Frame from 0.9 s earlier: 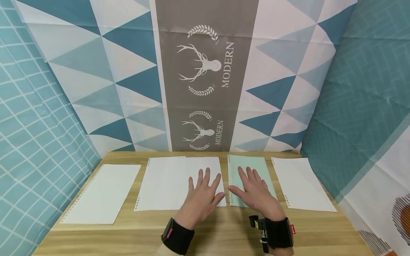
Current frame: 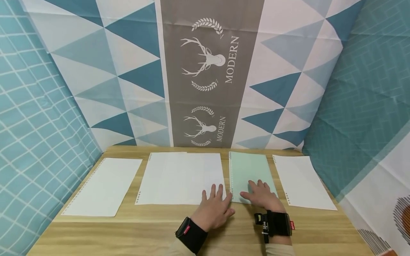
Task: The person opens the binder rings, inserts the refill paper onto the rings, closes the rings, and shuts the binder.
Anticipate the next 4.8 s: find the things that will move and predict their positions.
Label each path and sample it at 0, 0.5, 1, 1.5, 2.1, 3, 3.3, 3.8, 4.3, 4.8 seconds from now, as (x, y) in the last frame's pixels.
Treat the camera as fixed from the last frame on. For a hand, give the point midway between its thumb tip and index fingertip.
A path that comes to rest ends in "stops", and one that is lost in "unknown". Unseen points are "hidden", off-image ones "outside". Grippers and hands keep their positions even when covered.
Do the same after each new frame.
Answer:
overlapping white refill sheets: (182, 178) (182, 177) (180, 177) (176, 177) (170, 176) (164, 175) stops
left hand: (230, 204) (227, 207) (220, 205) (213, 203) (200, 199) (193, 198) (191, 198) (213, 197) (234, 196) (217, 166)
right hand: (242, 189) (247, 191) (247, 191) (247, 191) (257, 192) (260, 191) (262, 191) (269, 180) (271, 160) (234, 158)

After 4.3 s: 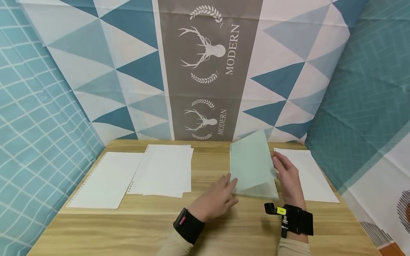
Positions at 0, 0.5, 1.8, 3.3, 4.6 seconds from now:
mint green ring binder: (252, 167) (246, 170) (233, 170) (235, 171) (236, 172)
left hand: (235, 190) (217, 160) (188, 185) (195, 193) (243, 203)
right hand: (272, 154) (235, 152) (234, 190) (236, 191) (239, 190)

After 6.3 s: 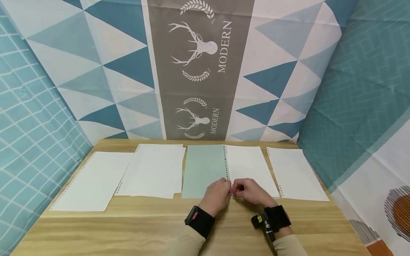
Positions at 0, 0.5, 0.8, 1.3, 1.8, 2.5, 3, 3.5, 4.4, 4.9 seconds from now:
right hand: (231, 197) (231, 197) (231, 197) (231, 197) (232, 197) (230, 188) stops

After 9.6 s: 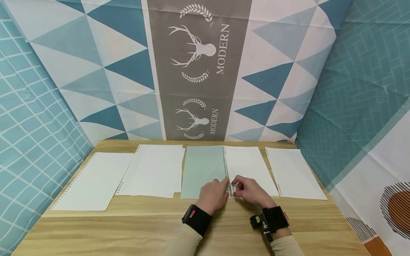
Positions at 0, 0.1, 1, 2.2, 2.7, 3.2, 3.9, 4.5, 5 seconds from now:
left hand: (223, 191) (223, 191) (222, 192) (220, 159) stops
right hand: (229, 192) (230, 192) (230, 194) (223, 159) stops

